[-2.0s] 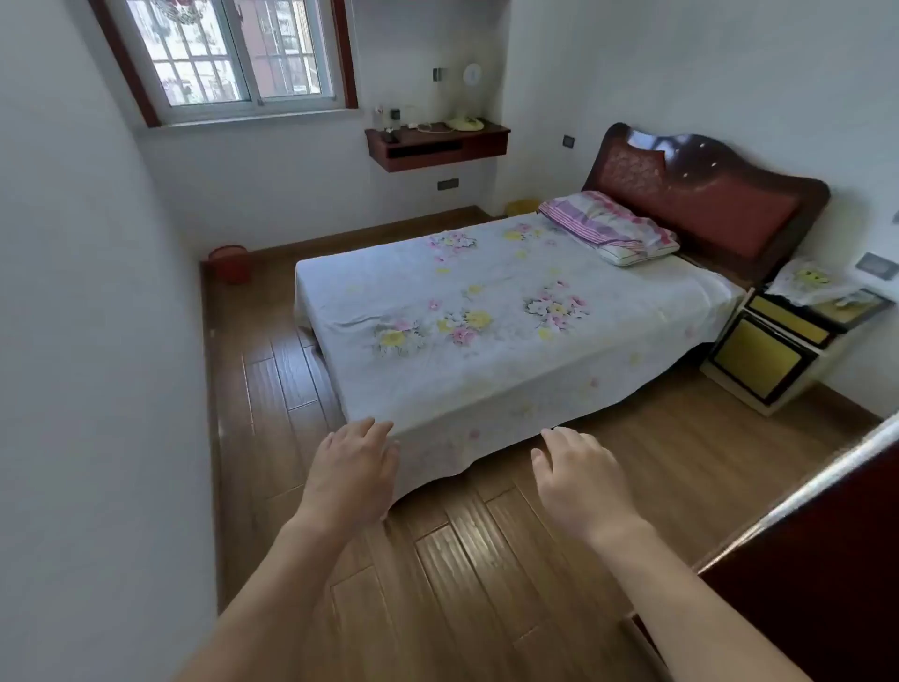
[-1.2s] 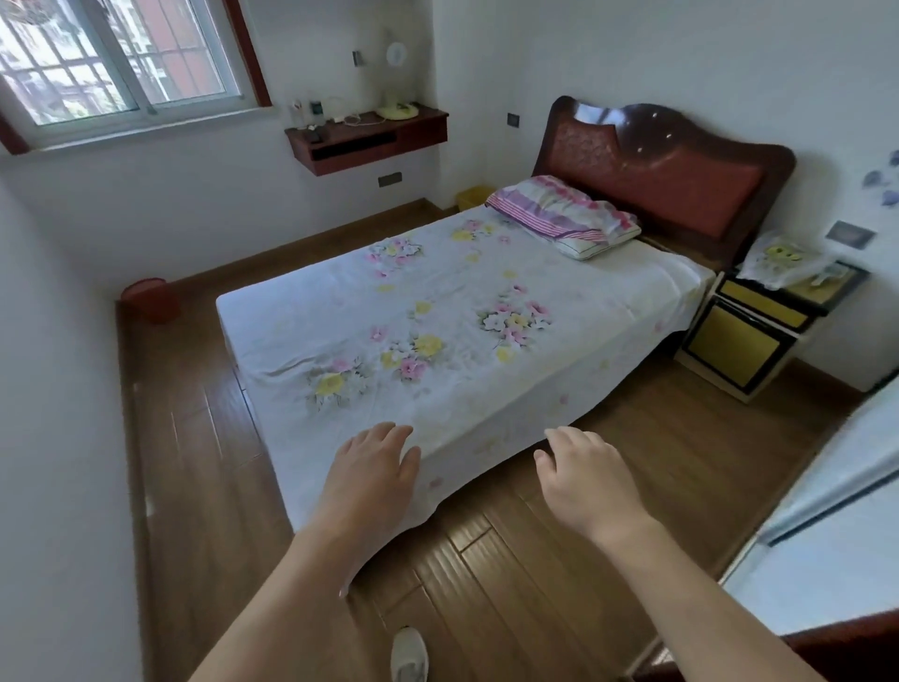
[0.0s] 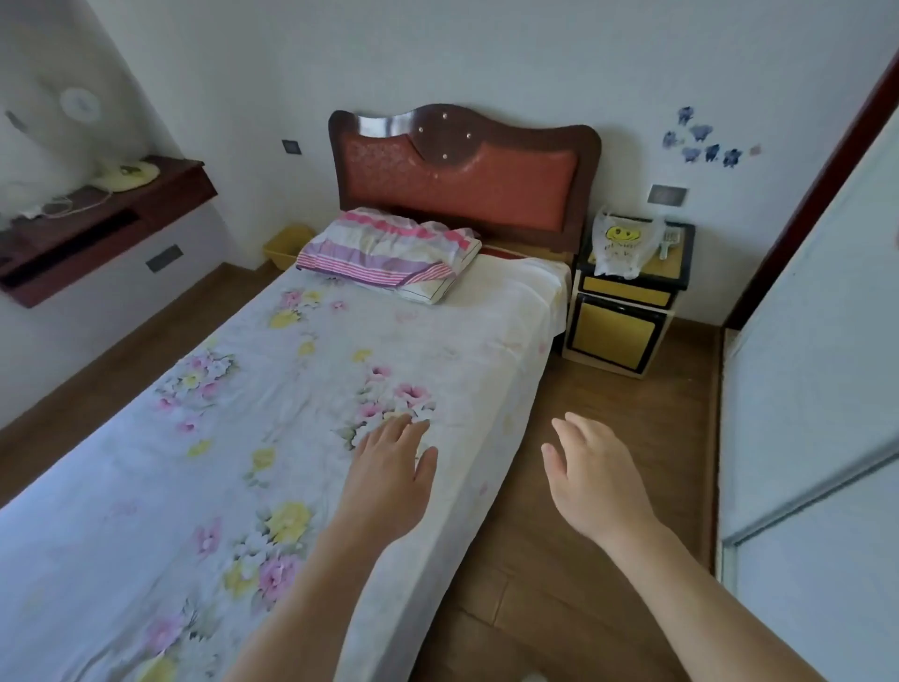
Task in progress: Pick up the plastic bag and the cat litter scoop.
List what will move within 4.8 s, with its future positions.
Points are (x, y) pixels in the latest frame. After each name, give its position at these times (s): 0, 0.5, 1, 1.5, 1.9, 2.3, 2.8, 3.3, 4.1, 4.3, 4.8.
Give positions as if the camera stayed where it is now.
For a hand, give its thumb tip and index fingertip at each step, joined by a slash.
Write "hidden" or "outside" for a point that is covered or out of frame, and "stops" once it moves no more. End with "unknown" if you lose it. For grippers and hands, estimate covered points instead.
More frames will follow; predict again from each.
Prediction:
white plastic bag with yellow smiley: (622, 245) (622, 245) (622, 245) (622, 245) (622, 245) (622, 245) (622, 245) (624, 245) (636, 215) (642, 199) (637, 164)
pale blue-green litter scoop: (669, 240) (669, 240) (669, 240) (669, 240) (669, 240) (669, 240) (669, 240) (666, 242) (679, 227) (682, 211) (679, 170)
left hand: (431, 444)/(425, 418) (499, 289)/(495, 277) (588, 211)/(587, 206) (630, 168)/(627, 165) (623, 159)/(623, 163) (631, 179)/(629, 183) (620, 225)/(615, 226) (614, 243)/(606, 239) (617, 213)/(619, 204) (623, 196)/(624, 188) (626, 161)/(629, 150)
right hand: (547, 445)/(554, 418) (587, 298)/(595, 287) (653, 226)/(663, 221) (692, 176)/(697, 176) (678, 161)/(681, 163) (681, 174)/(681, 180) (665, 226)/(665, 232) (660, 247)/(663, 253) (669, 236)/(672, 239) (672, 219)/(675, 224) (671, 180)/(673, 182)

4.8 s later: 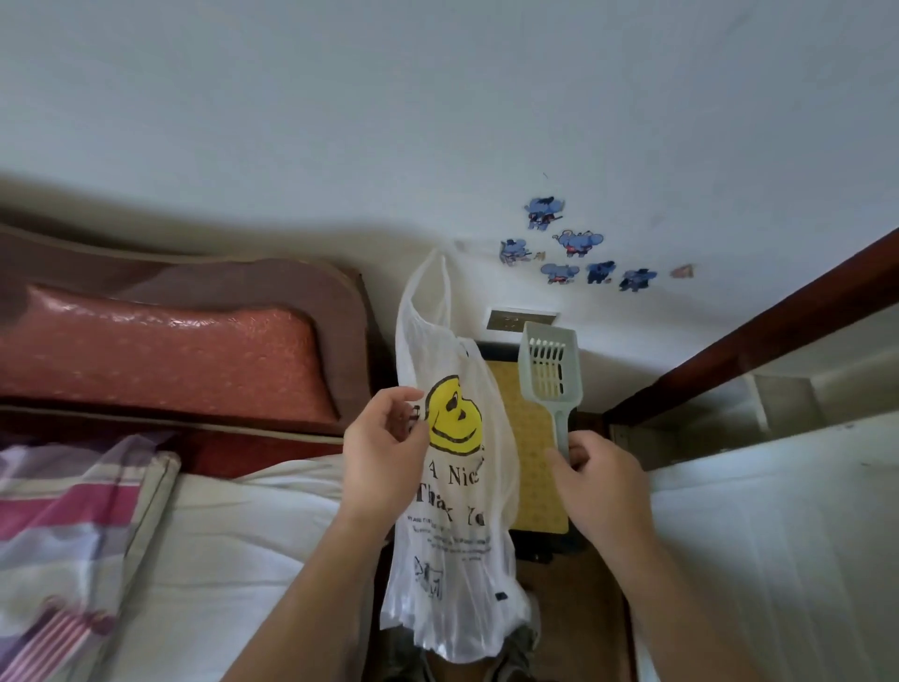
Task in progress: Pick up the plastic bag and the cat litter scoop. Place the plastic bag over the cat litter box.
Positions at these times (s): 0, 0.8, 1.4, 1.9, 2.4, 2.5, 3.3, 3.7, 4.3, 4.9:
white plastic bag with yellow smiley: (452, 471) (364, 627) outside hidden hidden hidden hidden hidden hidden hidden
pale blue-green litter scoop: (553, 388) (501, 362) outside hidden hidden hidden hidden hidden hidden hidden
left hand: (421, 420)/(423, 397) (262, 491)/(246, 452) outside unknown
right hand: (543, 449)/(549, 452) (510, 491)/(520, 486) outside unknown

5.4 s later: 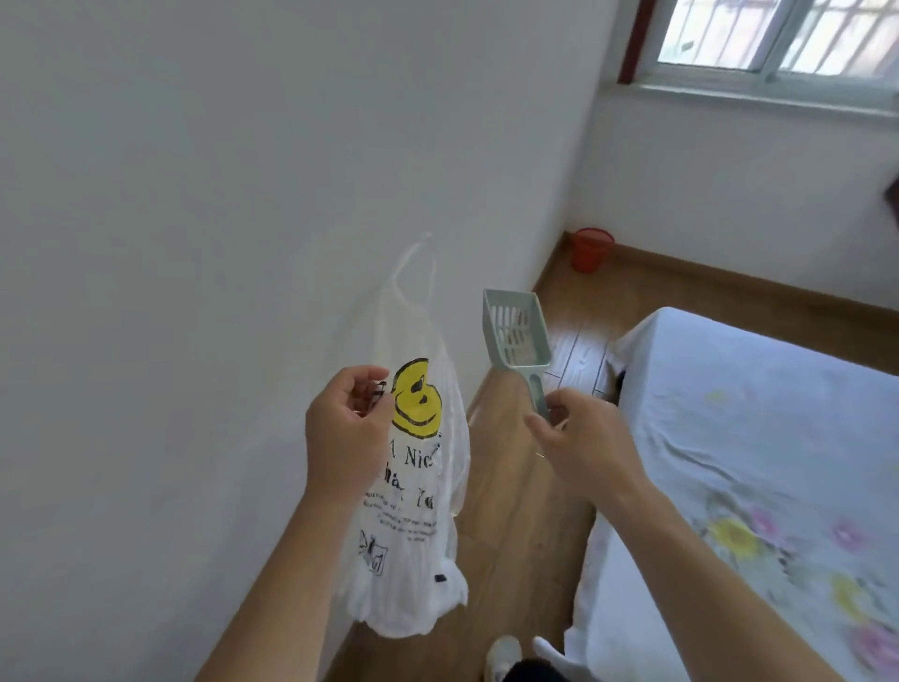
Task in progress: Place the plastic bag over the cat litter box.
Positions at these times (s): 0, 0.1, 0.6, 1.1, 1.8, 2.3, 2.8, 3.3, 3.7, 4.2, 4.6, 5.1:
white plastic bag with yellow smiley: (412, 453) (436, 426) (523, 304) (571, 228) (628, 159) (648, 129) (696, 109) (764, 102) (832, 103) outside outside outside
pale blue-green litter scoop: (523, 352) (545, 338) (615, 254) (651, 195) (695, 140) (712, 106) (767, 102) (849, 87) outside outside outside outside
left hand: (386, 395)/(390, 377) (415, 368)/(420, 350) (507, 258)/(515, 242) (561, 194)/(567, 181) (622, 134)/(631, 122) (643, 111)/(650, 101) (701, 96)/(709, 87) (772, 92)/(782, 82) (849, 95)/(861, 86) outside outside outside
right hand: (522, 410)/(532, 411) (542, 392)/(552, 395) (607, 295)/(612, 299) (638, 225)/(643, 230) (679, 164)/(683, 167) (699, 126)/(704, 128) (747, 116)/(750, 122) (825, 103)/(825, 108) (892, 113)/(889, 117) outside outside outside

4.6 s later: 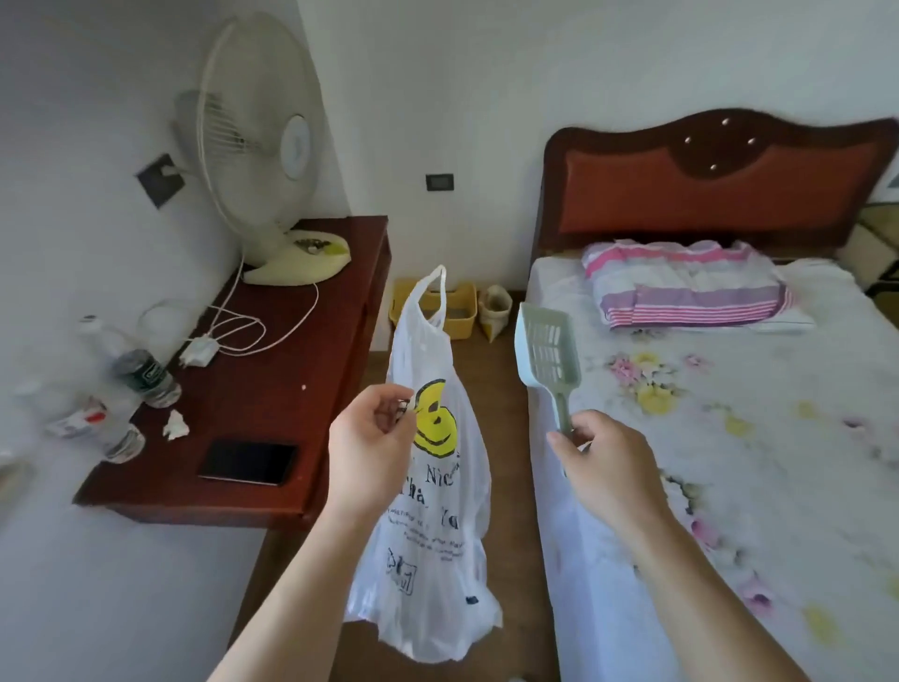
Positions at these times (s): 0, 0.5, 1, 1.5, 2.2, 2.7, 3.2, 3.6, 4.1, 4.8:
white plastic bag with yellow smiley: (428, 475) (428, 308) (460, 215) (467, 174) (440, 159) (445, 215) (437, 278) (430, 298) (433, 307) (432, 307)
pale blue-green litter scoop: (552, 371) (510, 238) (513, 168) (504, 136) (478, 146) (470, 201) (457, 264) (454, 288) (460, 296) (459, 308)
left hand: (408, 413)/(412, 395) (413, 271)/(414, 257) (437, 184)/(439, 172) (445, 152)/(444, 145) (428, 150)/(429, 143) (433, 207)/(434, 201) (424, 267)/(424, 262) (416, 287)/(417, 283) (418, 296)/(417, 293) (417, 297)/(415, 294)
right hand: (553, 431)/(569, 448) (512, 277)/(521, 282) (512, 195)/(517, 198) (506, 155)/(510, 159) (478, 157)/(482, 159) (472, 211)/(474, 213) (457, 274)/(460, 276) (453, 298)/(457, 299) (457, 307)/(461, 308) (455, 310)/(459, 311)

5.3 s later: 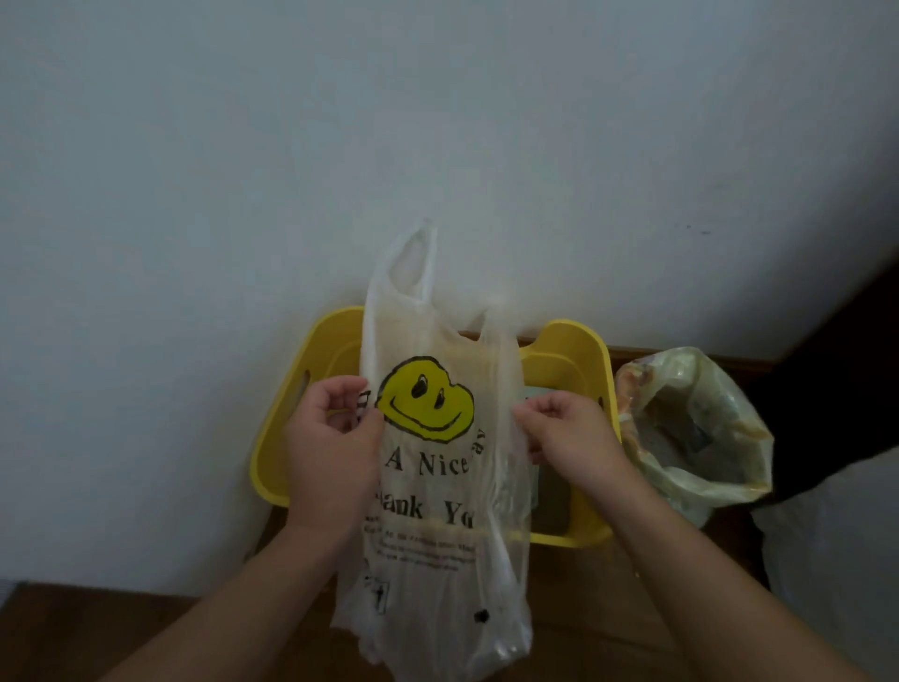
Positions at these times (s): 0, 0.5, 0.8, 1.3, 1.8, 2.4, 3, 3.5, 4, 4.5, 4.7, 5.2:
white plastic bag with yellow smiley: (438, 458) (438, 443) (449, 468) (458, 482) (487, 529) (499, 594) (518, 632) (523, 662) (492, 650) (494, 670) (493, 639) (493, 653)
left hand: (378, 406)/(370, 381) (361, 436)/(329, 416) (377, 458)/(350, 432) (392, 450)/(374, 418) (439, 400)/(432, 408) (491, 481)/(484, 494) (465, 596)/(469, 609) (517, 622)/(499, 548) (475, 664)/(459, 577) (498, 643)/(524, 588) (491, 656)/(519, 544) outside/(482, 571)
right hand: (514, 402)/(512, 419) (533, 362)/(540, 375) (528, 388)/(538, 401) (553, 432)/(560, 443) (577, 471)/(586, 477) (518, 452)/(542, 441) (477, 471)/(459, 475) (529, 596)/(526, 529) outside/(511, 541) outside/(481, 541) (530, 658)/(513, 540) outside/(510, 575)

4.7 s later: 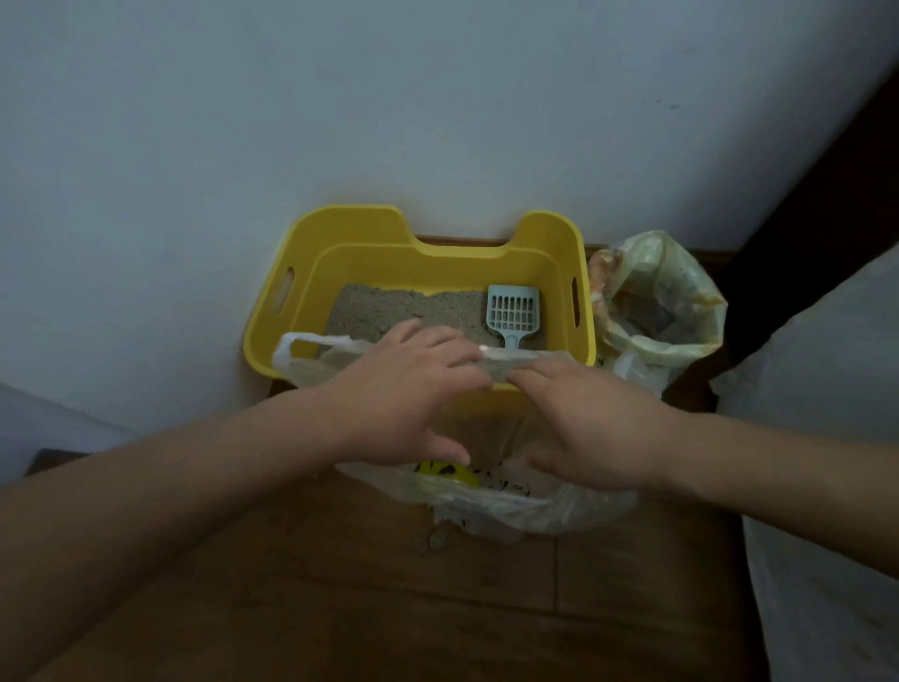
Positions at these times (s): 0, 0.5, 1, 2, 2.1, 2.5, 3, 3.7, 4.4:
white plastic bag with yellow smiley: (478, 450) (478, 473) (467, 471) (437, 479) (437, 484) (439, 493) (446, 487) (445, 479) (442, 480)
left hand: (476, 459)/(499, 378) (464, 502)/(467, 416) (450, 483)/(471, 450) (412, 478)/(401, 495) (414, 480)/(403, 493) (408, 477)/(409, 484) (396, 484)/(430, 441) (400, 513)/(430, 447) (428, 495)/(416, 491)
right hand: (509, 459)/(493, 376) (522, 530)/(492, 413) (518, 517)/(488, 407) (465, 463)/(444, 424) (460, 469)/(439, 432) (454, 482)/(437, 472) (466, 472)/(478, 465) (502, 535)/(476, 506) (476, 496)/(454, 464)

